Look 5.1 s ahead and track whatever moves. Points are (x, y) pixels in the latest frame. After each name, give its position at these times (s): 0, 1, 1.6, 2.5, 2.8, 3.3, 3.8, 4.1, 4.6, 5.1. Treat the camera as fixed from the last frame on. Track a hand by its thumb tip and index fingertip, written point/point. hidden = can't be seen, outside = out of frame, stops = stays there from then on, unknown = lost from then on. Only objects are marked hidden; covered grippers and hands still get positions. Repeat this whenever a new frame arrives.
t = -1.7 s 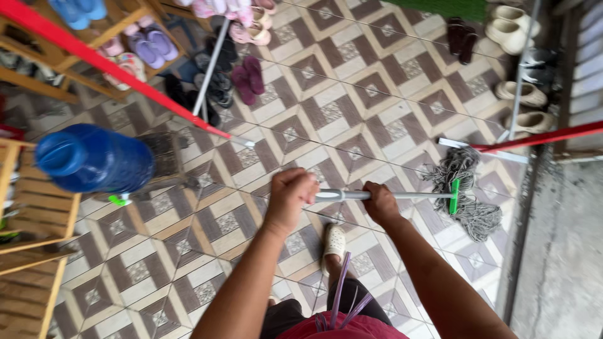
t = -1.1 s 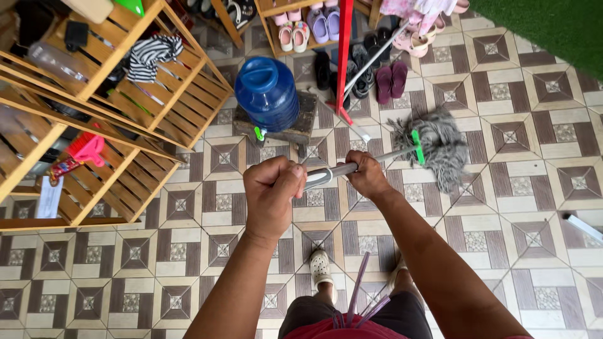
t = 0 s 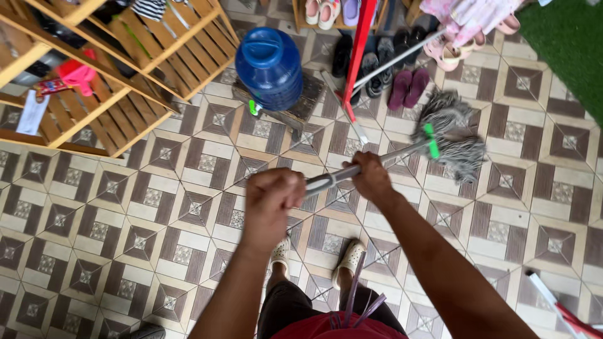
string mop with silver handle and green clamp: (388, 156) (427, 292) (376, 270) outside (452, 319) (342, 224) (300, 238) (314, 262) (206, 202) (319, 322)
left hand: (291, 177)/(284, 204) (373, 250)/(348, 260) (321, 161)/(292, 175) (399, 294)/(382, 304) (388, 267)/(371, 277) (222, 220)/(212, 240) (191, 187)/(174, 207) (231, 224)/(220, 238) outside/(12, 187) (245, 273)/(245, 275)
right hand: (344, 163)/(354, 166) (391, 258)/(394, 264) (352, 223)/(361, 225) (413, 295)/(415, 300) (406, 281)/(408, 285) (310, 201)/(316, 204) (298, 215)/(302, 213) (309, 236)/(313, 238) (222, 182)/(225, 180) (319, 276)/(324, 276)

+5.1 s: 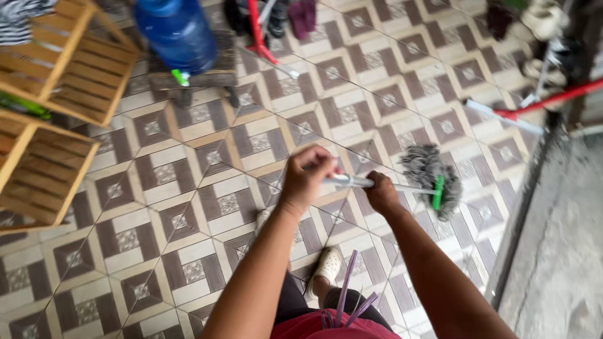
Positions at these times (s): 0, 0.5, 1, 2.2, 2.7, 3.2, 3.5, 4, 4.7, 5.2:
string mop with silver handle and green clamp: (399, 188) (421, 201) (265, 138) (464, 279) (490, 278) (504, 336) (506, 306) (525, 286) (485, 274) (498, 291)
left hand: (332, 162)/(333, 166) (353, 188)/(363, 175) (161, 164)/(161, 164) (403, 224)/(410, 230) (448, 243)/(456, 249) (487, 262)/(493, 271) (489, 241)/(498, 248) (498, 249)/(506, 258) (445, 240)/(454, 247) (467, 249)/(477, 258)
right hand: (364, 182)/(367, 181) (380, 191)/(382, 190) (246, 148)/(249, 143) (409, 252)/(412, 255) (428, 248)/(427, 254) (444, 293)/(443, 295) (445, 269)/(443, 271) (455, 253)/(459, 266) (423, 246)/(427, 250) (429, 257)/(434, 261)

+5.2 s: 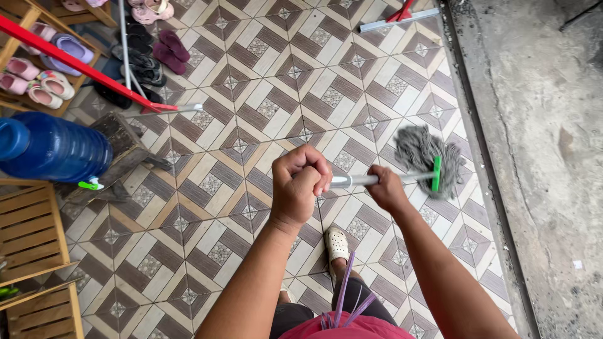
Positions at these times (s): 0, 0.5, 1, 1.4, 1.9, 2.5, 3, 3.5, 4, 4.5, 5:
string mop with silver handle and green clamp: (404, 178) (366, 165) (322, 171) (351, 170) (386, 132) (394, 132) (390, 137) (431, 129) (405, 107) (448, 135) (466, 134)
left hand: (315, 172)/(321, 176) (223, 155)/(225, 152) outside (250, 159)/(259, 159) (292, 143)/(300, 143) (300, 136)/(308, 138) (261, 117)/(269, 115) (345, 106)/(353, 107) (311, 84)/(321, 83) (376, 132)/(384, 134) (393, 124)/(401, 127)
right hand: (363, 181)/(370, 181) (370, 157)/(376, 164) (291, 170)/(294, 175) (353, 178)/(362, 166) (356, 159)/(364, 155) (358, 163)/(366, 155) (347, 162)/(354, 155) (388, 153)/(395, 148) (355, 135)/(363, 124) (407, 159)/(412, 152) (420, 160)/(426, 153)

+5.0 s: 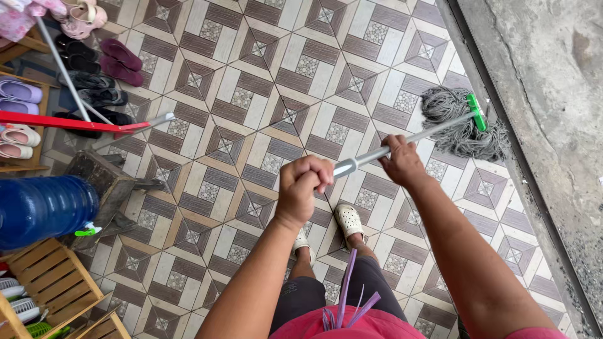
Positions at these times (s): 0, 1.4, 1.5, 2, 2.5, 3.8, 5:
string mop with silver handle and green clamp: (411, 138) (305, 169) (288, 178) (266, 170) (282, 179) (227, 310) outside
left hand: (316, 176)/(323, 182) (180, 265)/(185, 268) (159, 284)/(164, 284) (137, 268)/(141, 271) (155, 262)/(164, 266) outside outside
right hand: (376, 159)/(380, 148) (289, 197)/(288, 185) (277, 204)/(278, 192) (258, 189)/(259, 177) (271, 189)/(275, 178) (228, 284)/(231, 275) (198, 309)/(204, 302)

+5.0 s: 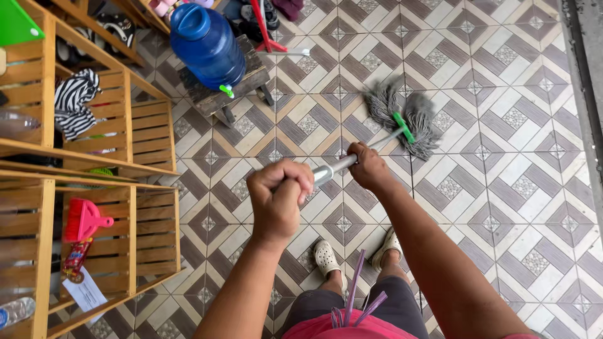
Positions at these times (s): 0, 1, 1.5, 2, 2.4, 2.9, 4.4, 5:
string mop with silver handle and green clamp: (375, 146) (389, 187) (415, 257) (328, 233) (390, 303) (345, 244) (416, 295) (341, 184)
left hand: (298, 181)/(305, 191) (278, 192)/(286, 202) (313, 218)/(317, 227) (194, 256)/(199, 273) (303, 277)/(305, 290) (215, 250)/(219, 264) (344, 233)/(346, 243) (255, 236)/(262, 248)
right hand: (343, 160)/(349, 158) (350, 186)/(355, 179) (370, 228)/(373, 228) (304, 214)/(309, 212) (365, 264)/(369, 263) (321, 216)/(324, 216) (385, 261)/(389, 257) (321, 178)/(329, 180)

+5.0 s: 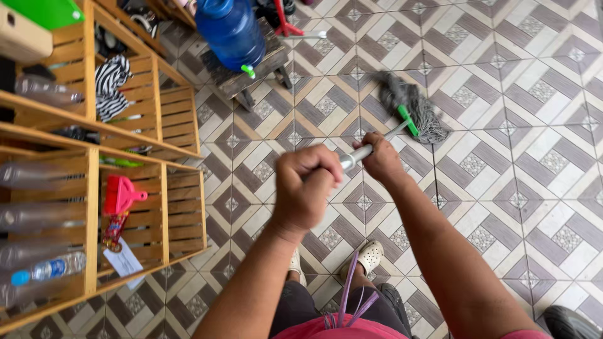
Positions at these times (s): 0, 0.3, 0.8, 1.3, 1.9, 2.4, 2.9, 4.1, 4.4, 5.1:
string mop with silver handle and green clamp: (388, 137) (391, 191) (339, 212) (312, 242) (320, 186) (274, 222) (292, 217) (272, 289) (270, 234) (265, 257)
left hand: (325, 170)/(334, 179) (290, 193)/(297, 203) (230, 246)/(232, 256) (185, 262)/(187, 274) (250, 276)/(255, 284) outside outside outside outside outside
right hand: (356, 146)/(363, 148) (355, 186)/(359, 186) (324, 202)/(324, 200) (301, 224)/(305, 220) (309, 193)/(313, 191) (275, 232)/(273, 228) (291, 229)/(299, 224) (281, 296)/(281, 288) (282, 241)/(280, 236) (283, 275)/(284, 262)

